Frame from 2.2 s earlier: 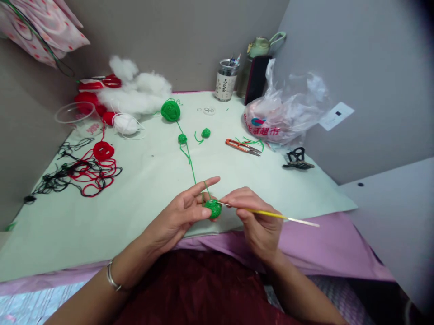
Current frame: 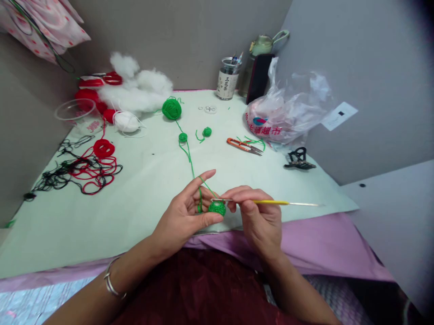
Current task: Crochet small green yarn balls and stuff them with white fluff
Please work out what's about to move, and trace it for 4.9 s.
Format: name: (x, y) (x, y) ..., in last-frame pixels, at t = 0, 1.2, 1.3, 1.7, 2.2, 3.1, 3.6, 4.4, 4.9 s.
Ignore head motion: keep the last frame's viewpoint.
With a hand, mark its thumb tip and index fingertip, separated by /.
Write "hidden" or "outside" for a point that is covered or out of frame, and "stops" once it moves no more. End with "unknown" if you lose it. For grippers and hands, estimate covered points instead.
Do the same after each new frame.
yellow-handled crochet hook: (269, 202) (267, 236) (271, 215) (274, 197) (254, 188) (261, 191) (269, 208) (258, 263) (287, 232)
left hand: (227, 216)/(215, 172) (218, 201)/(222, 181) (222, 206)/(220, 179) (216, 200)/(218, 179) (214, 201)/(222, 184) (226, 219)/(221, 185) (223, 218)/(220, 188) (227, 213)/(228, 181) (226, 211)/(214, 171)
right hand: (242, 199)/(233, 201) (229, 216)/(223, 208) (233, 208)/(227, 204) (246, 198)/(236, 198) (244, 189)/(238, 194) (243, 195)/(233, 198) (235, 212)/(223, 213) (230, 225)/(219, 226) (248, 217)/(239, 211)

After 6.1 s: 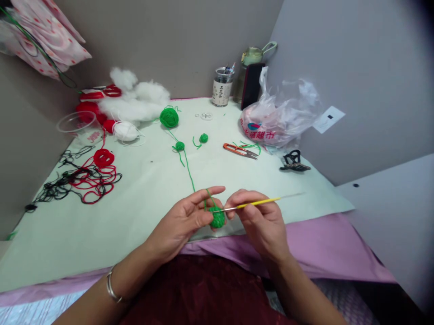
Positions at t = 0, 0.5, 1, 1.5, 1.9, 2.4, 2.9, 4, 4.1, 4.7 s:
yellow-handled crochet hook: (260, 202) (262, 200) (268, 198) (270, 205) (253, 264) (253, 263) (272, 232) (256, 215) (255, 221) (255, 201)
small green crocheted ball: (216, 218) (215, 215) (211, 212) (210, 214) (208, 214) (214, 217) (210, 214) (213, 211) (212, 212) (208, 211)
left hand: (219, 212)/(224, 189) (225, 224)/(217, 180) (219, 220)/(215, 183) (221, 219)/(218, 188) (217, 215)/(215, 186) (225, 225)/(218, 188) (223, 220)/(210, 182) (222, 218)/(215, 183) (223, 219)/(215, 183) (222, 217)/(210, 176)
right hand: (244, 205)/(233, 201) (240, 203)/(231, 204) (247, 202)/(236, 206) (243, 209)/(230, 214) (221, 231)/(210, 225) (220, 230)/(211, 224) (239, 222)/(229, 216) (227, 213)/(216, 207) (223, 214)/(214, 209) (232, 203)/(226, 202)

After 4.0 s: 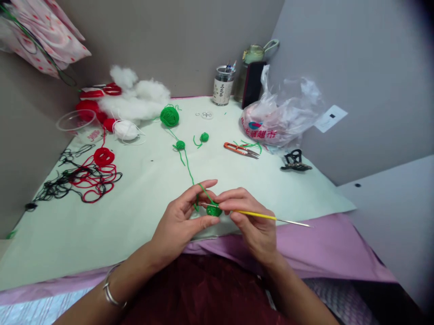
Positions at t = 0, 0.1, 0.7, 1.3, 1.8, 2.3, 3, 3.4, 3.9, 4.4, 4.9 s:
yellow-handled crochet hook: (258, 215) (257, 221) (257, 201) (264, 204) (258, 214) (267, 222) (268, 243) (266, 219) (259, 221) (264, 196) (253, 200)
left hand: (223, 218)/(216, 183) (224, 219)/(215, 182) (223, 216)/(211, 176) (222, 215)/(212, 176) (217, 209)/(213, 177) (215, 210)/(210, 178) (217, 212)/(202, 174) (219, 212)/(203, 170) (219, 210)/(209, 173) (213, 198)/(213, 176) (218, 205)/(216, 179)
right hand: (228, 212)/(217, 207) (224, 214)/(215, 209) (233, 202)/(227, 202) (237, 202)/(232, 202) (226, 210)/(216, 212) (232, 213)/(225, 211) (232, 223)/(224, 217) (232, 210)/(222, 208) (222, 212)/(211, 206) (237, 197)/(227, 198) (228, 193)/(220, 194)

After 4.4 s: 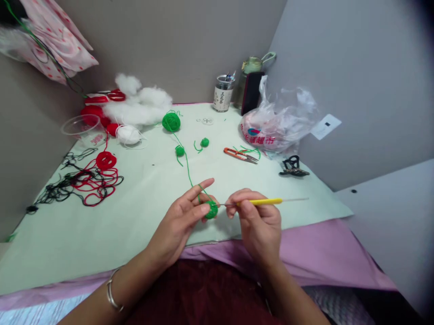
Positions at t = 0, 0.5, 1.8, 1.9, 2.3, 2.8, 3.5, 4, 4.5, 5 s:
yellow-handled crochet hook: (263, 201) (252, 205) (231, 236) (246, 233) (253, 198) (262, 206) (150, 174) (113, 168) (91, 191) (101, 199)
small green crocheted ball: (211, 210) (215, 214) (212, 215) (214, 219) (212, 221) (200, 216) (139, 192) (115, 184) (105, 191) (109, 194)
orange thread snips: (240, 155) (240, 155) (240, 155) (240, 155) (240, 155) (240, 155) (227, 152) (225, 159) (246, 182) (241, 196)
left hand: (214, 202)/(214, 181) (219, 209)/(217, 184) (220, 202)/(211, 174) (217, 200)/(217, 180) (220, 207)/(218, 181) (213, 195)/(216, 183) (139, 165)/(134, 170) (96, 162)/(92, 162) (67, 160)/(79, 172) (75, 168)/(89, 174)
right hand: (238, 202)/(228, 203) (228, 198)/(221, 199) (218, 205)/(205, 198) (224, 205)/(213, 198) (226, 193)/(216, 195) (230, 197)/(220, 195) (231, 162)/(224, 154) (226, 167)/(222, 158) (244, 183)/(247, 184) (235, 203)/(235, 205)

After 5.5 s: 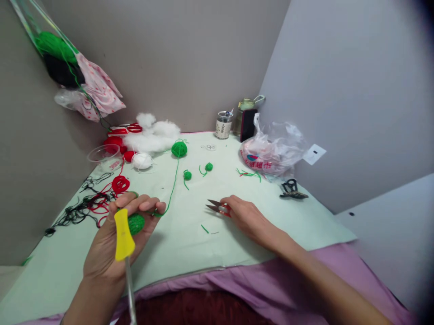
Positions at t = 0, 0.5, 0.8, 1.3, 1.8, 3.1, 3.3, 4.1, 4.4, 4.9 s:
yellow-handled crochet hook: (123, 235) (119, 230) (128, 234) (179, 241) (197, 207) (218, 176) stops
small green crocheted ball: (135, 223) (130, 223) (135, 225) (160, 235) (174, 214) (188, 187) (191, 193) (193, 191) stops
orange thread snips: (221, 209) (182, 214) (180, 221) (191, 233) (211, 204) (204, 201) stops
left hand: (112, 203)/(114, 206) (112, 190)/(105, 209) (124, 189)/(117, 207) (162, 209)/(155, 214) (177, 191)/(174, 198) (199, 188)/(197, 193) (198, 183)/(199, 191) (197, 188)/(199, 186) (194, 184)/(201, 178) (197, 188)/(195, 187)
right hand: (231, 210)/(219, 209) (174, 230)/(171, 214) (169, 240)/(162, 230) (172, 266)/(174, 253) (201, 231)/(193, 187) (202, 179)/(205, 188) (205, 174)/(208, 183) (204, 175)/(205, 185) (208, 171)/(209, 180) (206, 179)/(203, 186)

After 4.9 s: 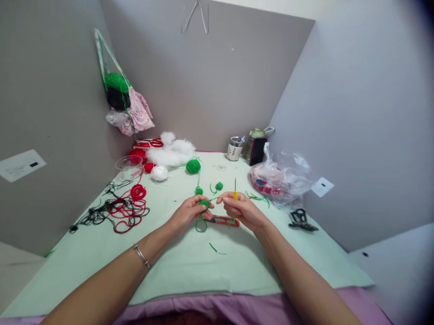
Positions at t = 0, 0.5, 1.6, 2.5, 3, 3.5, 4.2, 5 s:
yellow-handled crochet hook: (235, 196) (245, 186) (207, 218) (209, 216) (213, 210) (220, 213) stops
small green crocheted ball: (204, 205) (229, 193) (228, 186) stops
left hand: (212, 206)/(209, 204) (201, 192)/(203, 199) (192, 190)/(193, 188) (187, 188)/(187, 188) stops
right hand: (222, 198)/(217, 204) (232, 185)/(226, 188) (203, 219)/(199, 217) (209, 216)/(205, 217) (215, 210)/(208, 210) (217, 218)/(217, 217) (222, 220)/(219, 218) (221, 220)/(218, 217)

